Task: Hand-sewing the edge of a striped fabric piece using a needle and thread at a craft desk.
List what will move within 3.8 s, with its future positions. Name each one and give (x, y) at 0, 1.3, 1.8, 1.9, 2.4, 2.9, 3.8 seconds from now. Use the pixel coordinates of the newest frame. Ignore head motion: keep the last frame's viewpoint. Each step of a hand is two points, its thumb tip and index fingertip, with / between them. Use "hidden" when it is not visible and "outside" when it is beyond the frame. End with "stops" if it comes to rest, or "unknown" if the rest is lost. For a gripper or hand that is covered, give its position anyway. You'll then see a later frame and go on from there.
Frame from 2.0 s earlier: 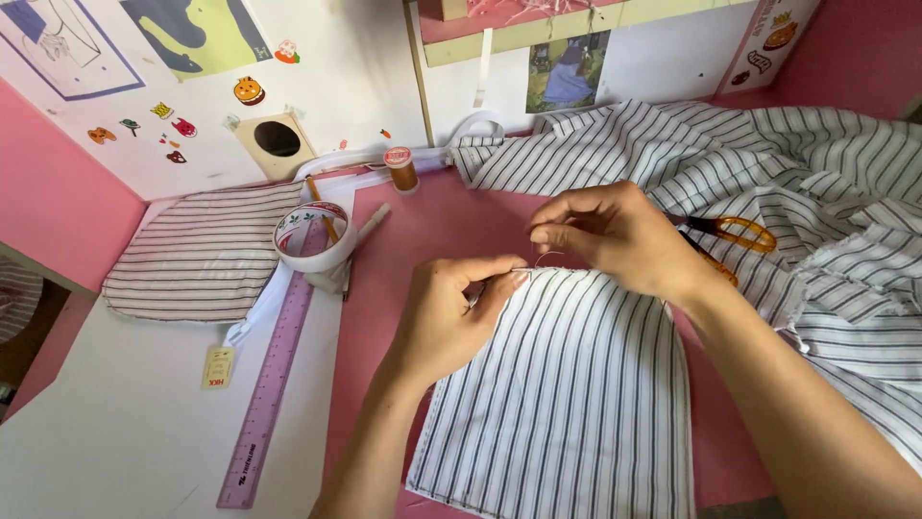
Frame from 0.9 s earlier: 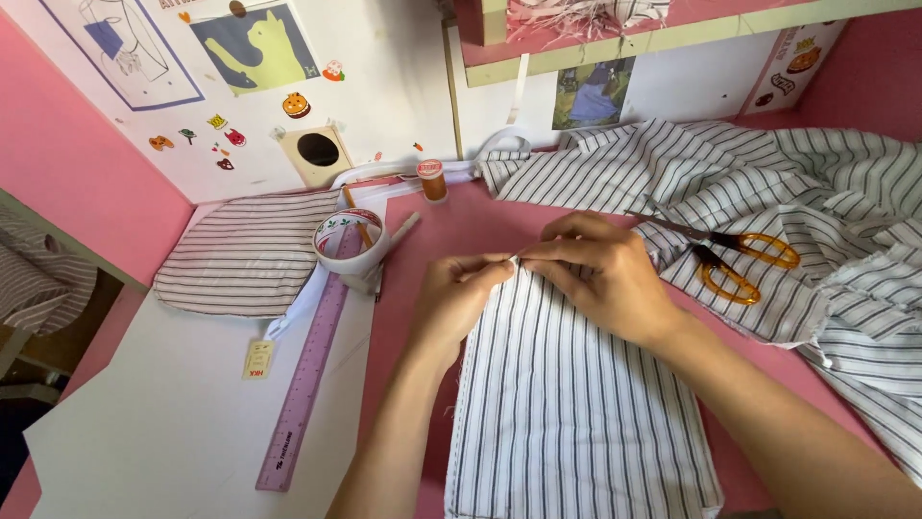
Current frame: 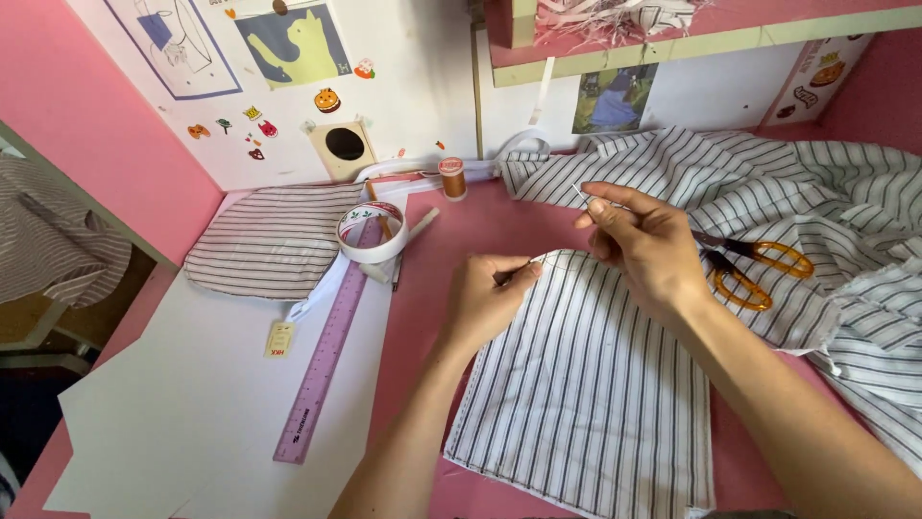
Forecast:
striped fabric piece with rounded top: (583, 382) (573, 359) (582, 363) (581, 363) (581, 360) stops
sewing needle with thread: (582, 196) (565, 216) (538, 249) stops
left hand: (537, 272)/(535, 266) (515, 247)/(512, 242) (530, 245)/(524, 241) (533, 247)/(524, 241) (530, 246)/(521, 235) stops
right hand: (592, 205)/(588, 187) (574, 237)/(567, 209) (562, 264)/(543, 264) (563, 262)/(541, 261) (559, 258)/(540, 255) stops

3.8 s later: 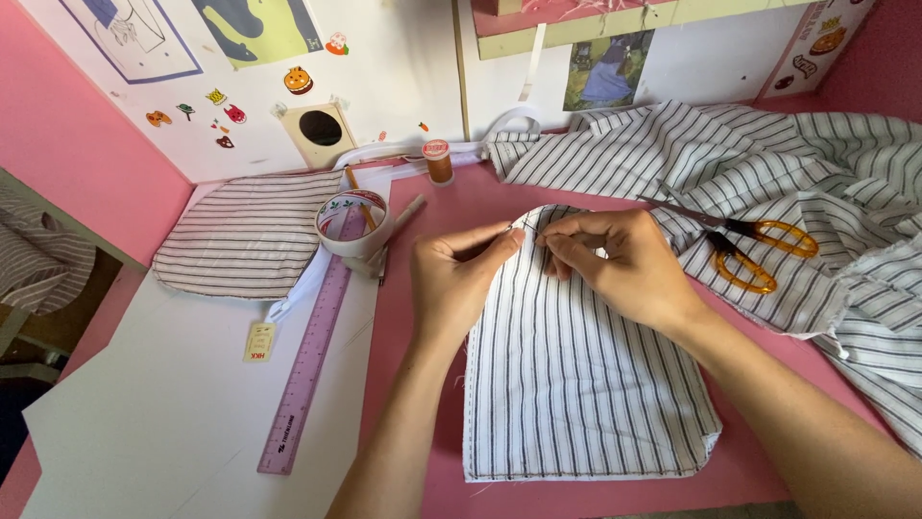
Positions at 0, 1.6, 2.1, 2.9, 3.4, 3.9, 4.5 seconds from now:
striped fabric piece with rounded top: (582, 350) (592, 347) (587, 342) (590, 342) (585, 349) (584, 358) (594, 392)
sewing needle with thread: (533, 234) (537, 229) (543, 218) (544, 224) (529, 237) (520, 233) (569, 243)
left hand: (524, 237)/(516, 219) (520, 250)/(541, 253) unknown
right hand: (556, 242)/(532, 245) (549, 232)/(530, 236) (555, 225)/(540, 235) (552, 233)/(534, 238) (544, 249)/(523, 238) (552, 227)/(543, 236) (589, 208)/(565, 226)

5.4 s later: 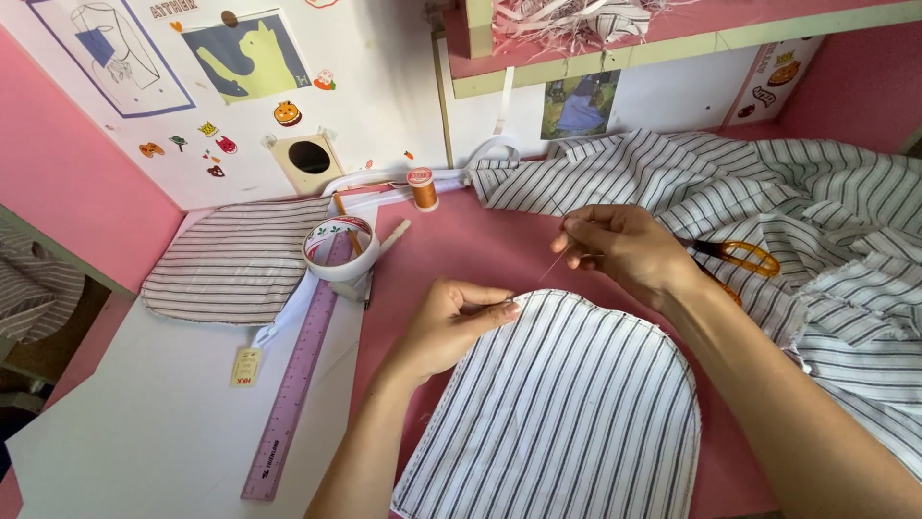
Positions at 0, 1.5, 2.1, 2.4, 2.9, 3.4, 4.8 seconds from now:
striped fabric piece with rounded top: (559, 415) (532, 381) (535, 380) (534, 380) (538, 382) (538, 378) (527, 365)
sewing needle with thread: (562, 248) (496, 261) (495, 261) (494, 260) (491, 260) (489, 263) (508, 252)
left hand: (524, 311)/(524, 293) (498, 269)/(487, 261) (490, 269)/(484, 257) (490, 268)/(484, 258) (488, 268)/(482, 257) (488, 270)/(482, 256) (469, 270)/(481, 273)
right hand: (571, 226)/(557, 227) (527, 279)/(506, 269) (527, 278)/(506, 269) (524, 276)/(506, 267) (523, 274)/(502, 263) (521, 272)/(498, 262) (518, 256)/(520, 257)

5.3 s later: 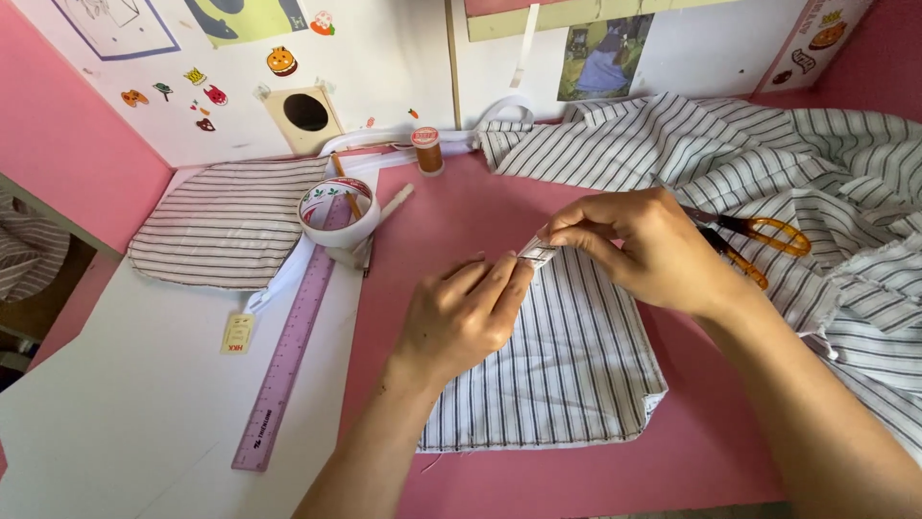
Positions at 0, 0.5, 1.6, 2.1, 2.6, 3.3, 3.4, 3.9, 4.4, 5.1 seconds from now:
striped fabric piece with rounded top: (547, 353) (551, 356) (577, 372) (583, 370) (588, 379) (583, 375) (587, 355) (583, 372) (583, 370) (572, 356)
sewing needle with thread: (534, 254) (536, 255) (513, 236) (548, 228) (520, 244) (517, 247) (526, 222) (551, 208) (554, 204) (534, 228)
left hand: (508, 267)/(523, 267) (511, 268)/(529, 266) (515, 244)/(509, 229) (508, 256)/(504, 246) (524, 252)/(514, 241) (529, 249)/(521, 237) (500, 244)/(494, 237) (517, 251)/(508, 240) (518, 247)/(511, 238) (495, 239)/(484, 199)
right hand: (553, 234)/(552, 231) (549, 242)/(545, 244) (524, 248)/(526, 232) (566, 227)/(567, 231) (526, 239)/(533, 242) (524, 243)/(521, 251) (540, 226)/(534, 237) (545, 211)/(542, 211) (564, 211)/(552, 198) (540, 225)/(532, 225)

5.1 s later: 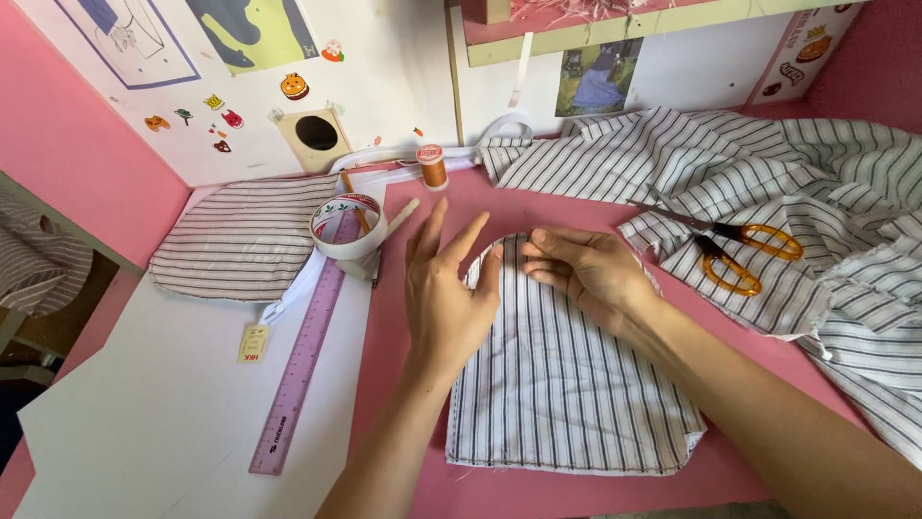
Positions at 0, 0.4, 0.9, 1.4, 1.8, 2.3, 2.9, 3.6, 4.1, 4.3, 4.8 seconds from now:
sewing needle with thread: (530, 238) (507, 254) (499, 266) (500, 263) (500, 262) (512, 264) (509, 258) (509, 253) (530, 212) (522, 242) (523, 248)
left hand: (492, 248)/(481, 211) (514, 250)/(508, 243) (500, 253)/(492, 248) (493, 256)/(488, 248) (493, 257)/(486, 247) (497, 257)/(489, 244) (496, 258)/(490, 244) (498, 251)/(492, 235) (496, 253)/(497, 248) (502, 245)/(495, 236) (507, 250)/(500, 239)
right hand: (535, 235)/(528, 235) (507, 258)/(505, 246) (511, 282)/(503, 239) (513, 272)/(513, 240) (514, 271)/(510, 239) (525, 263)/(523, 245) (519, 273)/(511, 244) (515, 260)/(509, 258) (545, 222)/(546, 237) (529, 248)/(530, 256) (532, 254)/(533, 265)

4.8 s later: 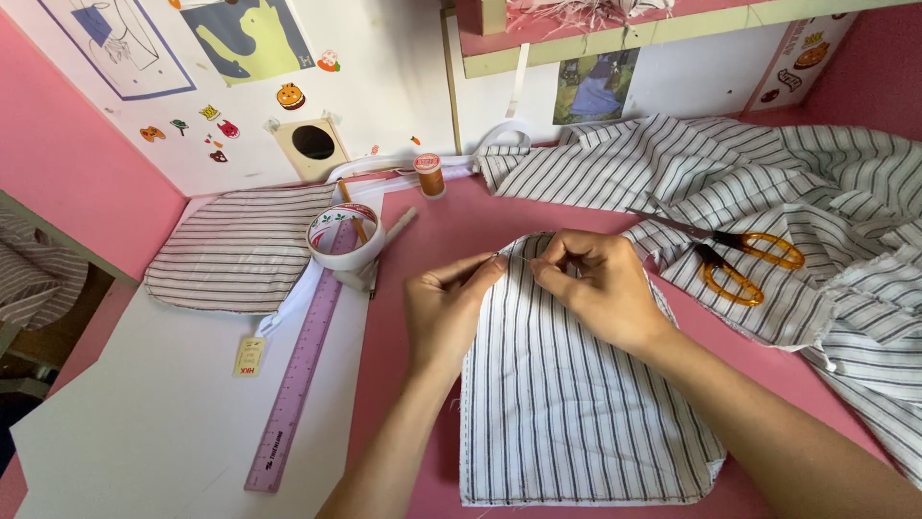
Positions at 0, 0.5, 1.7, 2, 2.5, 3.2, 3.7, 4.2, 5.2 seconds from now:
striped fabric piece with rounded top: (582, 375) (583, 376) (583, 373) (582, 373) (577, 356) (560, 355) (574, 372) (587, 392) (587, 400)
sewing needle with thread: (521, 259) (523, 259) (524, 257) (525, 257) (511, 251) (509, 249) (514, 257) (524, 263) (581, 204)
left hand: (505, 262)/(498, 250) (510, 266)/(498, 252) (514, 265)/(499, 252) (515, 268)/(500, 254) (504, 265)/(502, 249) (490, 260)/(492, 247) (496, 268)/(505, 263) (523, 284)/(530, 284) (525, 289)/(531, 279)
right hand: (531, 266)/(532, 277) (536, 267)/(537, 277) (543, 264)/(546, 279) (539, 265)/(545, 285) (523, 256)/(521, 254) (528, 256)/(523, 258) (526, 262)/(532, 256) (523, 269)/(525, 275) (594, 213)/(581, 198)

